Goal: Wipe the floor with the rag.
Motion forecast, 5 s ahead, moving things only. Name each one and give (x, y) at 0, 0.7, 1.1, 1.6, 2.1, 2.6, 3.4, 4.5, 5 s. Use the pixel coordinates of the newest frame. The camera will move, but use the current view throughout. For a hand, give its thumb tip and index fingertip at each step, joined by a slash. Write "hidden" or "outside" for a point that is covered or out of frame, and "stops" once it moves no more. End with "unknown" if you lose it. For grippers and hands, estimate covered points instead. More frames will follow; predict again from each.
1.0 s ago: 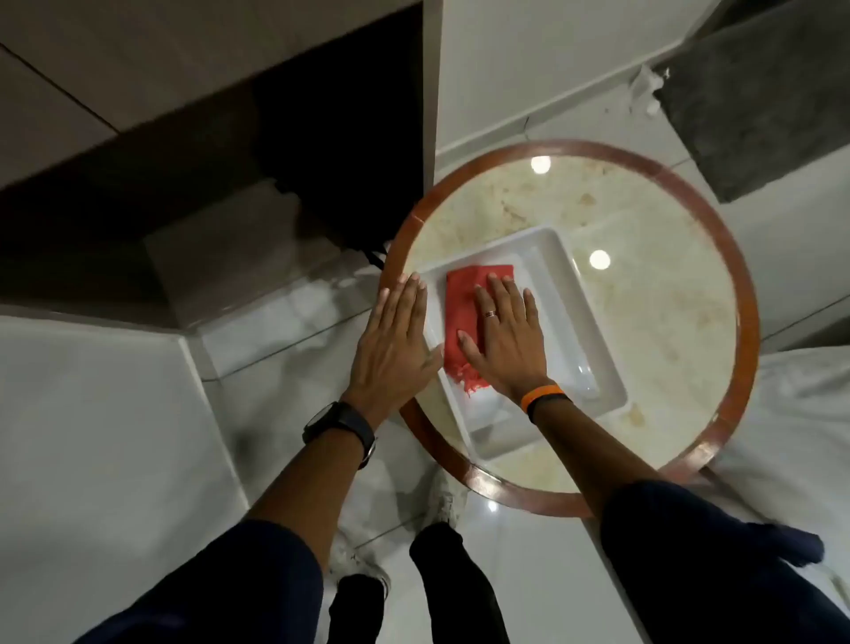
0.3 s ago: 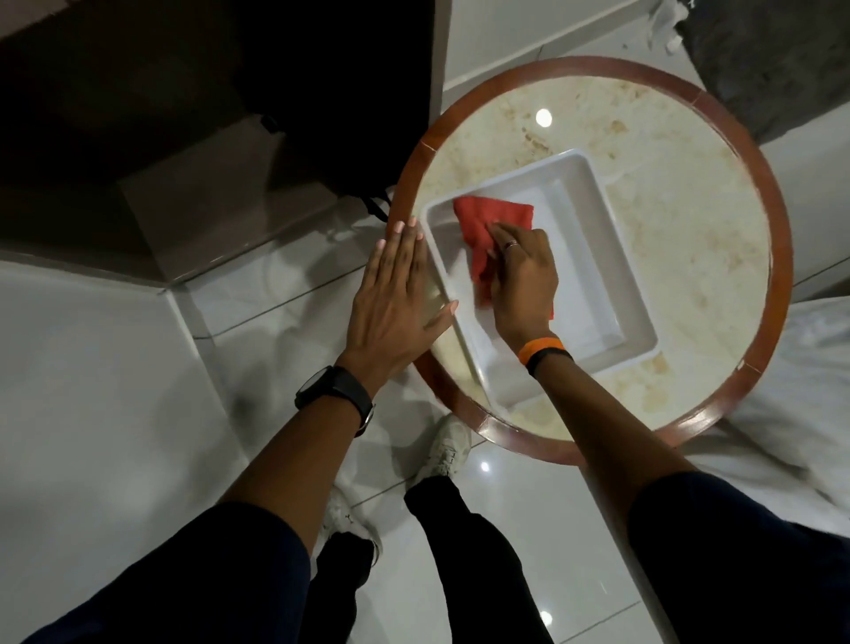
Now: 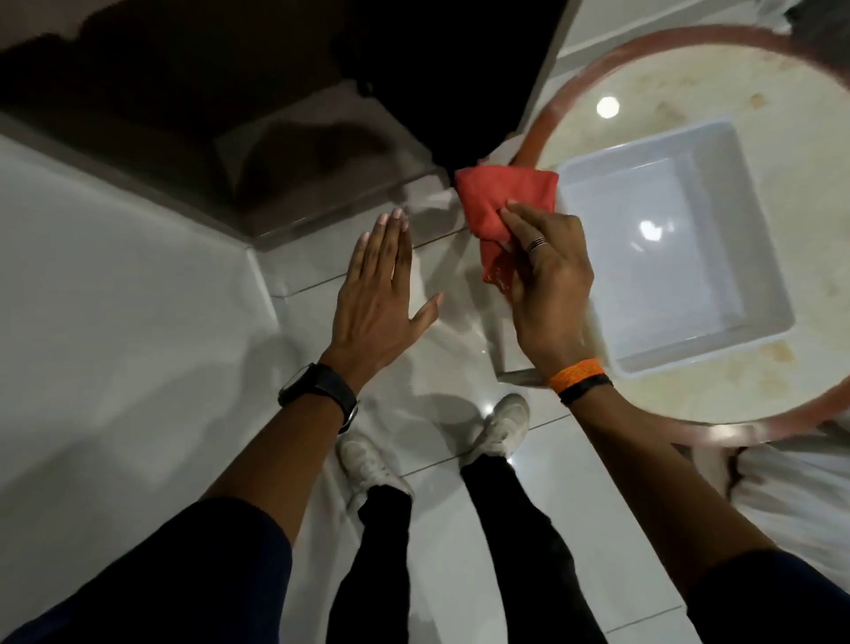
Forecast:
red rag: (502, 215) (308, 361) (300, 340) (291, 324) (293, 333) (299, 362) (314, 401) (326, 432) (353, 453)
left hand: (440, 289)/(396, 222) (285, 380)/(276, 330) (282, 376)/(277, 325) (279, 368)/(275, 319) (279, 364)/(271, 315) (281, 374)/(272, 325) (298, 419)/(289, 367) (304, 441)/(296, 389) (323, 442)/(309, 411)
right hand: (515, 249)/(515, 209) (311, 362)/(307, 356) (282, 334)/(287, 319) (284, 319)/(286, 306) (293, 330)/(292, 320) (299, 358)/(302, 347) (311, 399)/(320, 387) (322, 430)/(331, 418) (362, 430)/(351, 432)

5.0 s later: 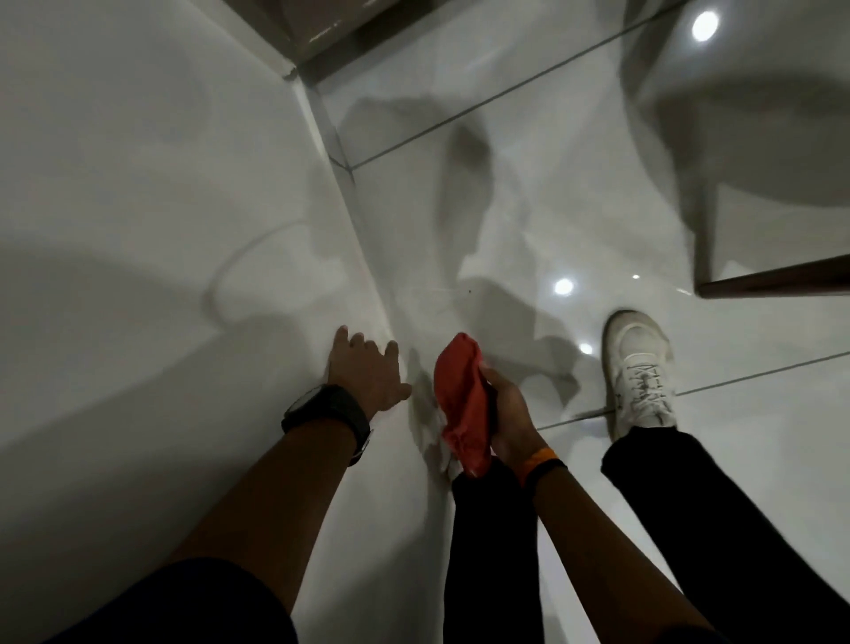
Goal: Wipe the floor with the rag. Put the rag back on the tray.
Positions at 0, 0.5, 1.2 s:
red rag: (462, 401) (676, 149) hidden
left hand: (418, 383)/(394, 334) (658, 101)/outside unknown
right hand: (477, 366)/(457, 369) (699, 156)/(681, 112) unknown

